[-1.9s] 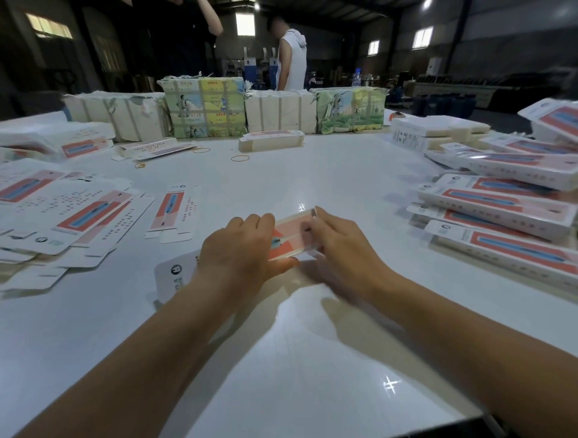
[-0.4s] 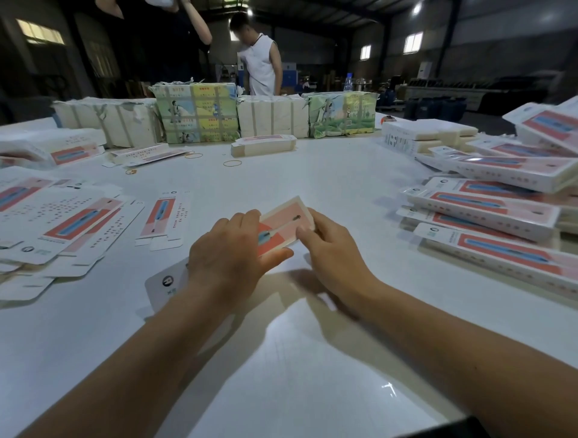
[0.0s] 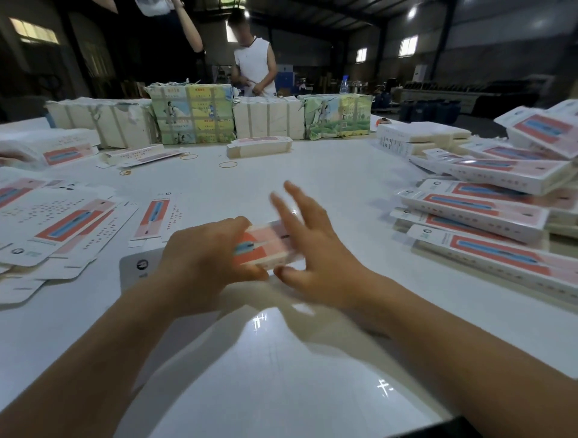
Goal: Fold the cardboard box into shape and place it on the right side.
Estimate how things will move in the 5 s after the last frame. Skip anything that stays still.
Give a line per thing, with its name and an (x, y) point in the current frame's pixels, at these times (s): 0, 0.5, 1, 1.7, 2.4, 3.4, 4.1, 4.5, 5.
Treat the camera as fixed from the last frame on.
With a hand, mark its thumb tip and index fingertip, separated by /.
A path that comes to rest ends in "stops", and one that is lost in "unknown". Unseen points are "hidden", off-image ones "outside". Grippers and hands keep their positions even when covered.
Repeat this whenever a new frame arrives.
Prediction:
white and pink cardboard box: (226, 253) (382, 152) (490, 183) hidden hidden (470, 183) stops
white and pink cardboard box: (63, 225) (63, 225) (63, 225) (63, 225) (112, 205) (230, 249) (243, 245) (229, 249) (231, 236)
left hand: (271, 270)/(250, 238) (249, 249)/(234, 236) (261, 253)/(259, 247) (173, 207)/(170, 202) (117, 189)/(98, 188) (279, 258)/(247, 212) (285, 273)/(262, 221) (275, 265)/(254, 231) (262, 250)/(236, 226)
right hand: (271, 262)/(268, 189) (396, 162)/(390, 141) (485, 184)/(490, 164) (286, 255)/(278, 259) (280, 254)/(274, 255) (289, 227)/(282, 225) (287, 241)/(274, 243) (283, 246)/(277, 243) (309, 219)/(307, 203)

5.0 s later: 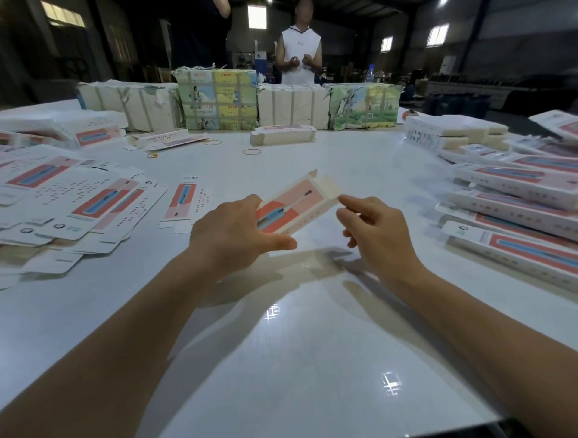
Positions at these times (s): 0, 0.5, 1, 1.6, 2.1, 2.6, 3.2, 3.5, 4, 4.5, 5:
white and pink cardboard box: (264, 221) (275, 234) (275, 238) (284, 237) (264, 236) (268, 235) (266, 237) (267, 236) (379, 154) outside hidden
left hand: (293, 238)/(266, 212) (304, 248)/(281, 224) (313, 251)/(286, 223) (314, 250)/(293, 223) (306, 241)/(282, 208) (310, 242)/(286, 204) (315, 240)/(285, 211) (312, 250)/(286, 221) (283, 220)/(260, 191) (293, 247)/(277, 241) (278, 237)/(277, 230)
right hand: (341, 209)/(339, 192) (337, 210)/(331, 219) (339, 217)/(324, 214) (334, 220)/(333, 204) (334, 197)/(315, 208) (336, 205)/(321, 199) (318, 226)/(315, 220) (306, 242)/(316, 173) (391, 177)/(378, 147) outside (317, 226)/(306, 223)

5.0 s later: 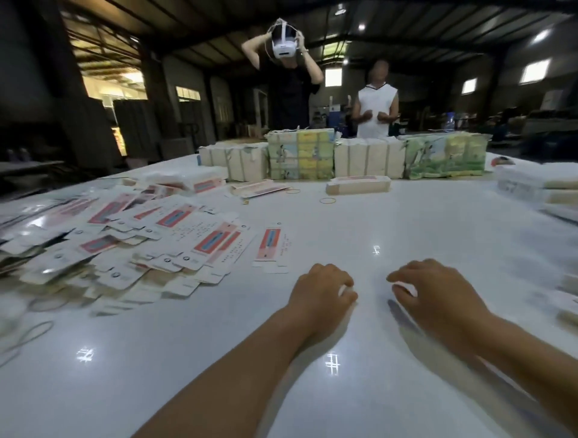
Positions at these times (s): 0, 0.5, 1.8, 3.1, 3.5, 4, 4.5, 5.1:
white and pink cardboard box: (210, 241) (205, 239) (353, 299) (338, 285) (345, 272) (344, 286) (343, 291) (349, 293)
left hand: (353, 287)/(352, 280) (221, 247)/(185, 231) (371, 290)/(350, 266) (380, 292)/(356, 260) (375, 287)/(345, 265) (371, 302)/(350, 277) (374, 307)/(352, 278) (379, 305)/(357, 279)
right hand: (392, 280)/(381, 276) (383, 302)/(376, 299) (405, 271)/(404, 278) (381, 281)/(371, 280) (414, 253)/(434, 233) (400, 269)/(406, 248) (402, 273)/(388, 265) (398, 277)/(396, 262)

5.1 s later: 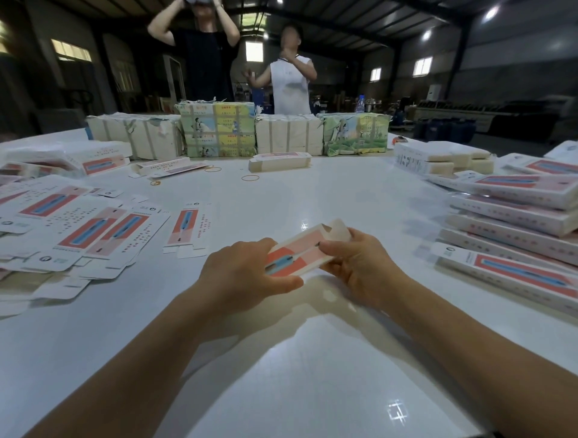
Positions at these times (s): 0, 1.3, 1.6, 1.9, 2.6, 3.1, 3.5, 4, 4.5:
white and pink cardboard box: (269, 266) (267, 265) (269, 265) (266, 265) (349, 189) (574, 172) (512, 175) stops
left hand: (301, 275)/(280, 252) (298, 275)/(279, 243) (304, 273)/(281, 243) (301, 269)/(277, 243) (274, 259)/(259, 236) (274, 271)/(260, 264) (273, 267)/(268, 254) (245, 238)/(247, 239) (102, 238)/(38, 223)
right hand: (318, 245)/(315, 231) (324, 229)/(311, 224) (335, 228)/(315, 237) (315, 239)/(307, 238) (378, 204)/(374, 177) outside (383, 183)/(371, 171) (302, 260)/(293, 255) (300, 264)/(292, 261)

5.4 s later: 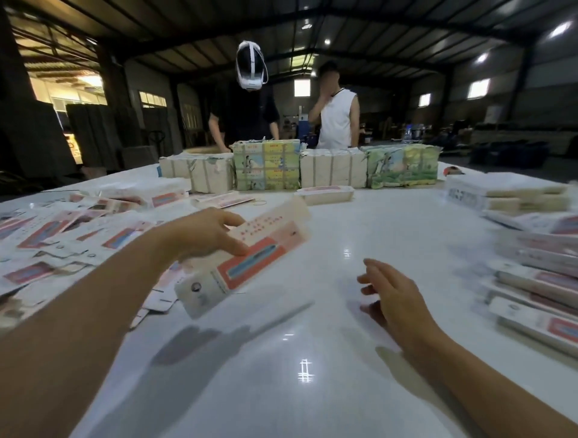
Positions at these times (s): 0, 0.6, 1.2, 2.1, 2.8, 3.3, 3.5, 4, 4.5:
white and pink cardboard box: (248, 256) (312, 302) (296, 296) (305, 301) (307, 300) (306, 302) (309, 293) (312, 296) (297, 296)
left hand: (246, 251)/(253, 234) (351, 334)/(328, 267) (336, 311)/(306, 266) (336, 318)/(321, 293) (338, 315)/(318, 291) (341, 314)/(323, 284) (339, 306)/(322, 269) (342, 308)/(326, 260) (339, 312)/(321, 268)
right hand: (365, 267)/(354, 267) (370, 275)/(363, 280) (356, 288)/(347, 278) (349, 298)/(353, 289) (360, 288)/(364, 258) (359, 283)/(354, 273) (359, 274)/(378, 239) (367, 274)/(366, 247) (356, 273)/(349, 252)

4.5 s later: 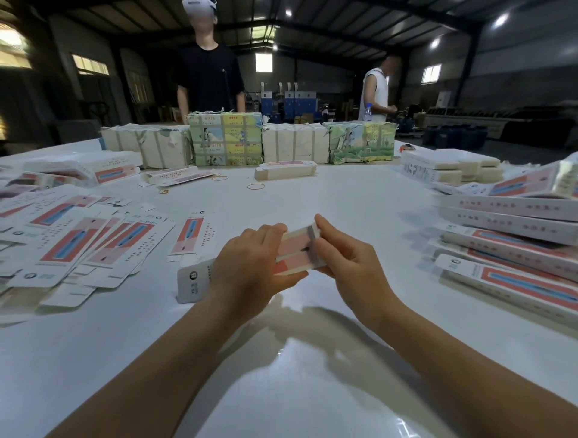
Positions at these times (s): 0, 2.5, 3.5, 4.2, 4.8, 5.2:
white and pink cardboard box: (63, 246) hidden (72, 247) (180, 227) (303, 276) (272, 272)
left hand: (300, 274)/(282, 233) (282, 279)/(270, 270) (118, 233)/(65, 218) (171, 205)/(187, 197) (334, 298)/(306, 242) (317, 269)/(282, 231)
right hand: (316, 234)/(309, 215) (505, 141)/(491, 128) (334, 275)/(324, 273) (330, 265)/(321, 265) (347, 243)/(347, 219) (328, 249)/(317, 236)

